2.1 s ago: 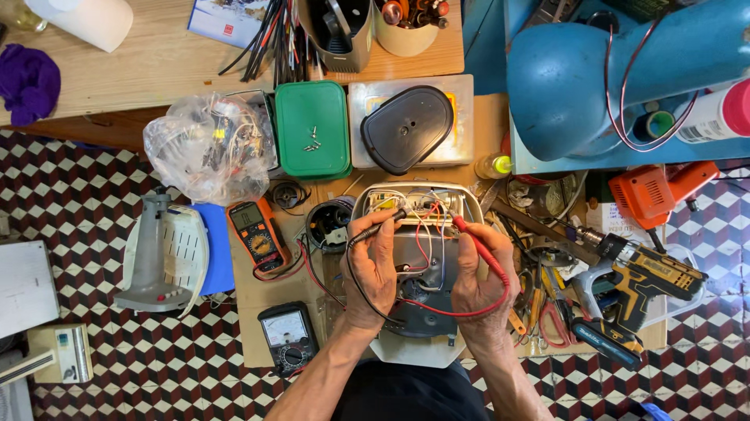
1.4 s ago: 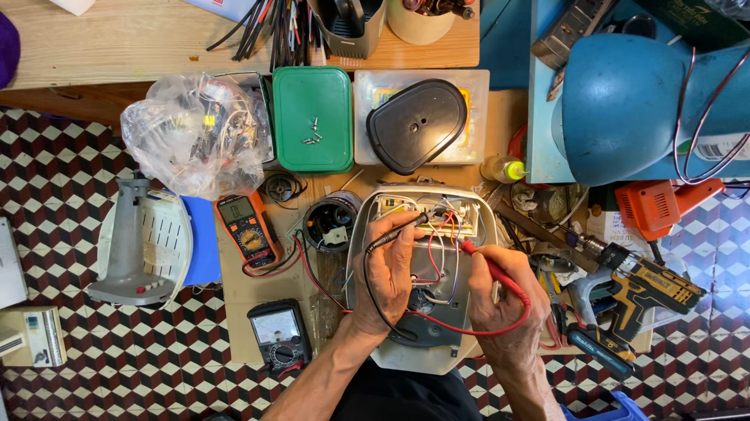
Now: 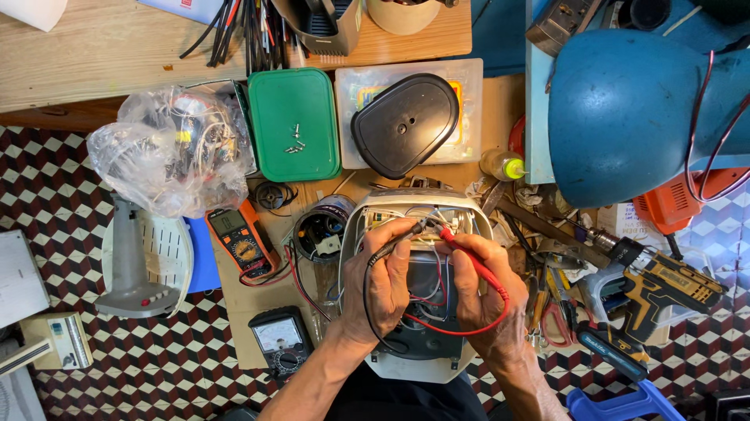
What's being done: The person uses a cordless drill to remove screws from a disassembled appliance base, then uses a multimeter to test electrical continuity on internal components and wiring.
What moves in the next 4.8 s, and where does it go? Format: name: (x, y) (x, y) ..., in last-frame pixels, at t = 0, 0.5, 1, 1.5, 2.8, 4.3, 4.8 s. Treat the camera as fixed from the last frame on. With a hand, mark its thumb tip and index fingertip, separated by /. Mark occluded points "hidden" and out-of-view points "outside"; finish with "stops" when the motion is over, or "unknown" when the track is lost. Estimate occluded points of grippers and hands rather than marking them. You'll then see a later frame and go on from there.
black multimeter probe: (401, 239) (384, 238) (387, 225) (392, 217) (391, 214) (398, 221) (397, 220)
red multimeter probe: (462, 248) (462, 246) (460, 239) (460, 238) (448, 234) (462, 240) (460, 237)
left hand: (404, 245)/(401, 225) (387, 238)/(388, 226) (397, 223)/(394, 218) (403, 221)/(403, 207) (404, 219)/(394, 210) (413, 223)/(408, 213) (411, 221)/(406, 211)
right hand: (460, 255)/(462, 238) (458, 241)/(457, 233) (456, 233)/(459, 228) (454, 234)/(456, 228) (446, 224)/(449, 224) (456, 235)/(458, 229) (452, 231)/(453, 226)

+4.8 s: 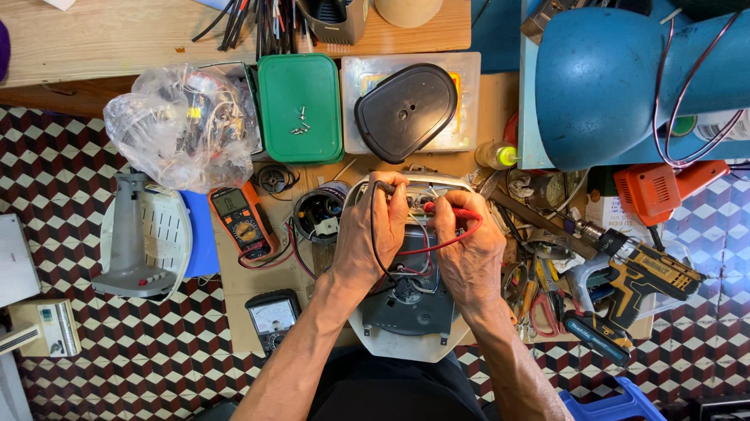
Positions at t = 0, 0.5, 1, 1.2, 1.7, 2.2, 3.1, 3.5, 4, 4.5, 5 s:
black multimeter probe: (388, 191) (389, 190) (390, 192) (391, 190) (335, 207) (345, 214) (365, 221) (371, 225) (370, 229) (372, 233) (325, 226)
red multimeter probe: (449, 210) (444, 211) (445, 213) (444, 212) (462, 226) (439, 222) (433, 214) (432, 216) (429, 211) (432, 207) (466, 231)
left hand: (402, 192)/(397, 182) (401, 196)/(391, 185) (402, 198)/(391, 185) (405, 197)/(400, 185) (339, 204)/(347, 201) (349, 213)/(353, 207) (376, 219)/(375, 210) (377, 225)/(377, 215) (381, 231)/(381, 217) (384, 227)/(375, 218) (322, 224)/(332, 217)
right hand: (441, 203)/(443, 201) (438, 202)/(441, 202) (441, 202)/(444, 201) (441, 201)/(443, 202) (462, 217)/(461, 213) (430, 218)/(433, 212) (425, 213)/(428, 203) (420, 211)/(426, 204) (421, 204)/(425, 199) (422, 200)/(425, 198) (467, 227)/(465, 219)

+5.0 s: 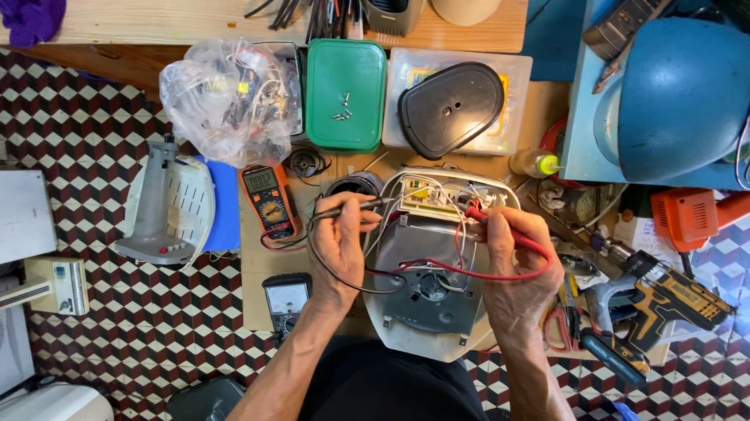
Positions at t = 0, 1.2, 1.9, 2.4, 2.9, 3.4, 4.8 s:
black multimeter probe: (354, 207) (361, 233) (411, 181) (423, 165) (427, 166) (421, 181) (433, 202)
red multimeter probe: (496, 226) (520, 260) (448, 259) (477, 260) (465, 235) (496, 248) (449, 254)
left hand: (352, 205)/(361, 199) (367, 228)/(383, 213) (434, 184)/(436, 172) (446, 163)/(454, 152) (437, 162)/(442, 164) (432, 179)/(445, 168) (438, 196)/(451, 194)
right hand: (498, 222)/(496, 214) (495, 269)/(506, 254) (452, 243)/(458, 225) (483, 235)/(493, 216) (477, 215)/(489, 196) (509, 230)/(515, 215) (468, 235)/(474, 216)

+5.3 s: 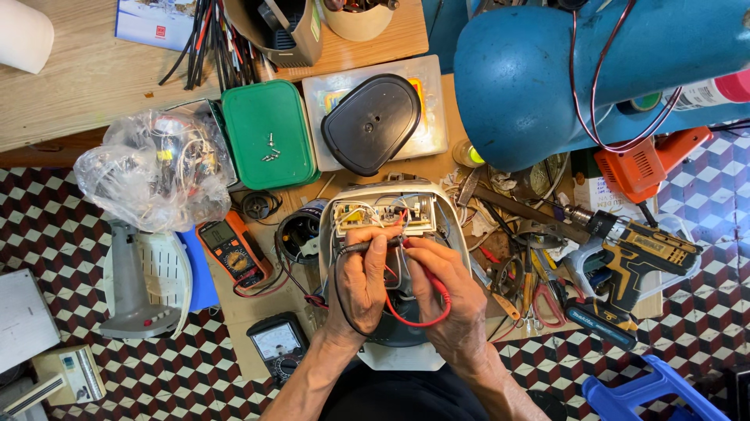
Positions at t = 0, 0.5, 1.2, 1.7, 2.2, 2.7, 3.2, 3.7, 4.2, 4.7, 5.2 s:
black multimeter probe: (370, 244) (348, 253) (333, 263) (358, 285) (348, 353) (296, 370) (287, 242) stops
red multimeter probe: (424, 267) (460, 245) (470, 245) (482, 236) (407, 220) (305, 281) (275, 246) stops
opened white appliance base with wiring: (395, 275) (395, 275) (395, 275) (395, 275) (395, 275) (395, 275) (395, 275) (395, 275) (429, 270) (424, 250) (423, 238)
left hand: (378, 240)/(390, 230) (346, 251)/(366, 243) (320, 261)/(346, 249) (356, 290)/(366, 276) (349, 351)/(346, 331) (296, 367)/(288, 341) (288, 288)/(273, 270) (397, 334)/(367, 299) (419, 328)/(376, 304) (407, 330)/(393, 311) (373, 316)/(374, 293)
right hand: (414, 266)/(415, 251) (433, 247)/(436, 237) (425, 245)/(436, 244) (435, 241)/(443, 239) (359, 273)/(356, 257) (260, 360)/(258, 334) (387, 348)/(387, 321) (462, 316)/(476, 302) (517, 310)/(519, 303) (494, 245)/(496, 201) (493, 248)/(478, 238)

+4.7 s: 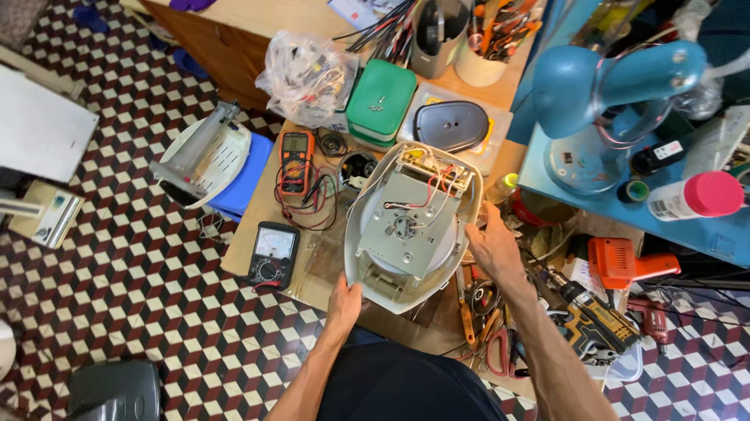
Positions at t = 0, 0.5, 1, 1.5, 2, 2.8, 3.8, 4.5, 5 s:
opened white appliance base with wiring: (412, 226) (416, 221) (398, 258) (399, 264) (388, 263) (405, 257) (400, 263) stops
left hand: (357, 284)/(354, 270) (339, 260)/(350, 248) (320, 221)/(340, 206) (329, 210)/(352, 195) (382, 189)/(401, 181) (386, 221)/(377, 209) (373, 213)/(371, 201) (464, 240)/(468, 234) (470, 241)/(474, 236)
right hand: (469, 223)/(485, 201) (465, 236)/(457, 231) (417, 313)/(415, 306) (407, 320)/(407, 318) (399, 314)/(394, 308) (442, 300)/(429, 310) (482, 257)/(483, 254) stops

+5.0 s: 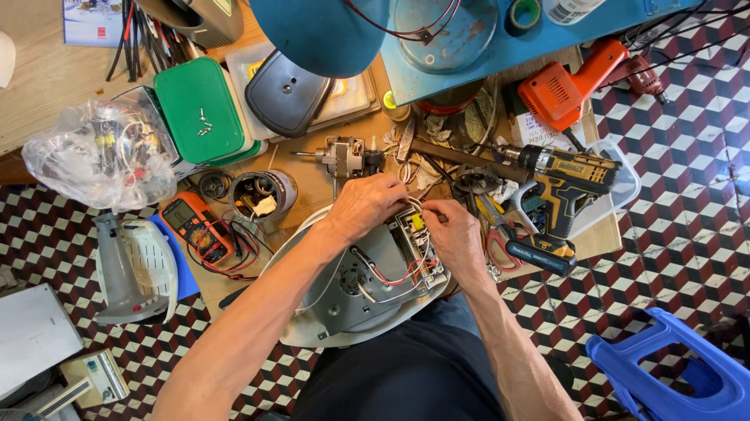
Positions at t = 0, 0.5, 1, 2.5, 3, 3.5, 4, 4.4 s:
opened white appliance base with wiring: (357, 275) (357, 275) (357, 275) (358, 271) (351, 286) (351, 286) (351, 286) (352, 296)
left hand: (404, 206)/(403, 199) (393, 206)/(394, 206) (388, 206)/(387, 208) (347, 205)/(352, 195) (194, 332)/(223, 323) (373, 308)/(365, 290) (370, 351)/(360, 341) (240, 344)/(254, 333)
right hand: (427, 210)/(426, 205) (424, 209)/(424, 205) (425, 217)/(417, 205) (437, 225)/(432, 216) (432, 247)/(435, 230) (362, 225)/(357, 195) (358, 243)/(355, 223) (406, 244)/(409, 243)

